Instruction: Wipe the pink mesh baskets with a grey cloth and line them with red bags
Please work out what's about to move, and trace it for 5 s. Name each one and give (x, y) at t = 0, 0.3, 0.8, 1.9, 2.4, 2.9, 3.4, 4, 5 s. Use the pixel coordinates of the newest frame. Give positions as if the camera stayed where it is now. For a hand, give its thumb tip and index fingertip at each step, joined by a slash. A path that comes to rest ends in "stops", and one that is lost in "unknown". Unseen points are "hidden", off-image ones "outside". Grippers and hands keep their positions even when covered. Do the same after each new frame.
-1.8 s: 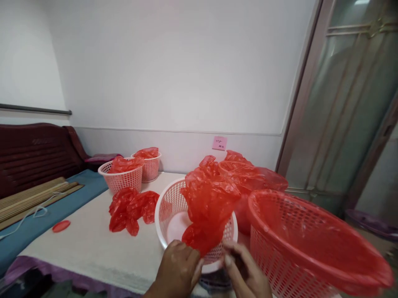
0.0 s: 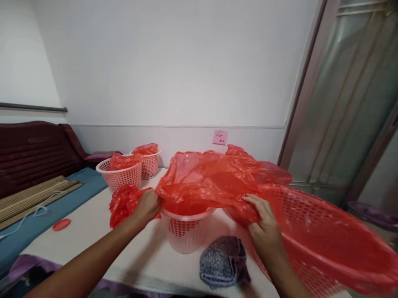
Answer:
pale pink mesh basket: (186, 227) (186, 227) (186, 227) (186, 227) (186, 227) (186, 227) (185, 226) (180, 233) (184, 238)
red plastic bag: (205, 185) (209, 186) (201, 191) (198, 185) (196, 186) (203, 192) (202, 192) (187, 196) (192, 201)
right hand: (253, 220)/(244, 198) (229, 217)/(235, 189) (222, 226)/(215, 232) (230, 196)/(228, 178) (214, 199)/(212, 202) (212, 211)/(212, 216) (198, 221)/(195, 213) (196, 229)/(192, 233) (210, 232)/(199, 219)

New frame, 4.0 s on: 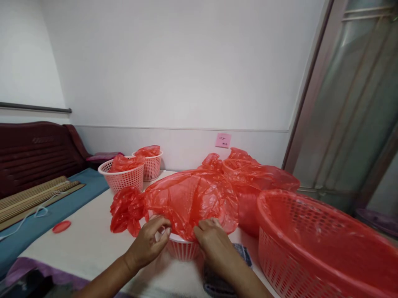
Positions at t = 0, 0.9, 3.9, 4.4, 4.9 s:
pale pink mesh basket: (184, 240) (189, 246) (186, 232) (189, 238) (187, 243)
red plastic bag: (192, 201) (197, 206) (200, 219) (198, 218) (197, 227)
left hand: (169, 229)/(171, 227) (162, 229)/(168, 225) (162, 248)/(170, 235) (162, 240)/(162, 230) unknown
right hand: (201, 237)/(197, 240) (215, 240)/(204, 226) unknown

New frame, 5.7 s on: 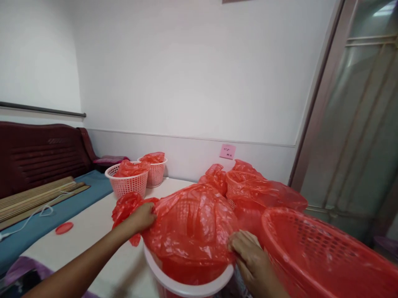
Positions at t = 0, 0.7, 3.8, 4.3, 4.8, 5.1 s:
pale pink mesh basket: (188, 272) (187, 279) hidden (192, 272) (197, 268) (197, 272)
red plastic bag: (192, 230) (189, 231) (194, 247) (187, 256) (197, 255) (201, 258)
left hand: (163, 210)/(158, 215) (160, 231)/(156, 235) (212, 297)/(205, 294) (179, 196)/(176, 195) (176, 205)/(172, 206) (178, 200)/(174, 207)
right hand: (236, 249)/(234, 259) (234, 257)/(222, 249) unknown

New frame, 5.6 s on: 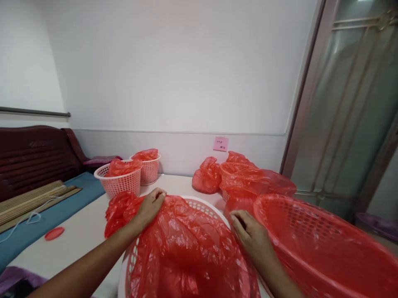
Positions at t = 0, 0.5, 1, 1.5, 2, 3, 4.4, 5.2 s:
red plastic bag: (190, 250) (191, 248) (192, 246) (193, 245) (193, 245) (194, 247) (196, 246) (203, 246)
left hand: (168, 191)/(166, 196) (167, 199)/(169, 189) (165, 191)/(164, 197) (165, 191)/(162, 198) (167, 186)/(166, 195) (163, 194)/(165, 199) (152, 199)/(153, 206) (166, 199)/(172, 221)
right hand: (231, 216)/(228, 221) (214, 212)/(211, 218) (214, 211)/(217, 217) (217, 201)/(219, 206) (216, 202)/(220, 205) (218, 207)/(225, 210) (229, 223)/(229, 229) (228, 223)/(229, 230)

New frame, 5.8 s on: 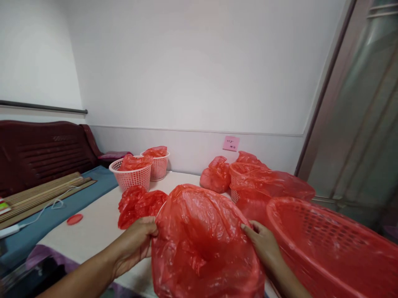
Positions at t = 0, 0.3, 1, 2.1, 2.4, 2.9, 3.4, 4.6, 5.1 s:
pale pink mesh basket: (204, 252) (201, 255) (203, 255) (196, 259) (194, 259) (198, 256) (195, 254) (193, 257) (194, 262)
red plastic bag: (204, 242) (200, 240) (203, 241) (195, 247) (192, 249) (197, 248) (193, 245) (193, 246) (196, 247)
left hand: (161, 236)/(163, 229) (154, 230)/(155, 230) (160, 249)/(160, 247) (165, 204)/(160, 208) (169, 217)/(159, 222) (184, 210)/(181, 215) (165, 191)/(163, 201) (166, 204)/(168, 210) (152, 225)/(153, 221)
right hand: (241, 223)/(241, 230) (240, 223)/(239, 228) (241, 224)/(240, 229) (238, 233)/(235, 232) (236, 231)/(233, 231) (237, 233)/(234, 232) (237, 233)/(240, 216) (237, 237)/(234, 221) (237, 230)/(235, 220)

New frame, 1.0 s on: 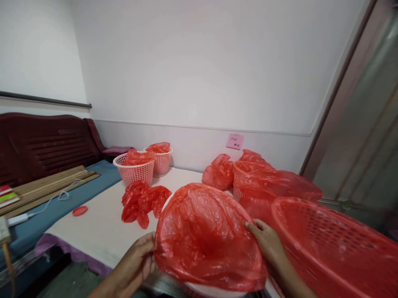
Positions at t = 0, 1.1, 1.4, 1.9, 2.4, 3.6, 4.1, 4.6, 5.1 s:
pale pink mesh basket: (206, 250) (200, 254) (198, 253) (201, 251) (198, 249) (197, 252) (198, 257) (199, 242) (197, 242)
red plastic bag: (206, 237) (199, 242) (195, 244) (201, 244) (197, 240) (197, 241) (199, 242) (205, 217) (204, 212)
left hand: (164, 243)/(164, 240) (169, 199)/(164, 203) (174, 212)/(163, 216) (188, 206)/(185, 210) (169, 186)/(167, 197) (169, 199)/(172, 205) (156, 219)/(157, 215) (162, 212)/(165, 214) (164, 199)/(163, 208)
right hand: (245, 221)/(244, 226) (243, 230)/(239, 229) (240, 228)/(237, 228) (241, 230)/(238, 229) (242, 230)/(244, 213) (242, 235)/(238, 218) (241, 228)/(239, 217) (241, 214)/(239, 207) (236, 211)/(237, 208)

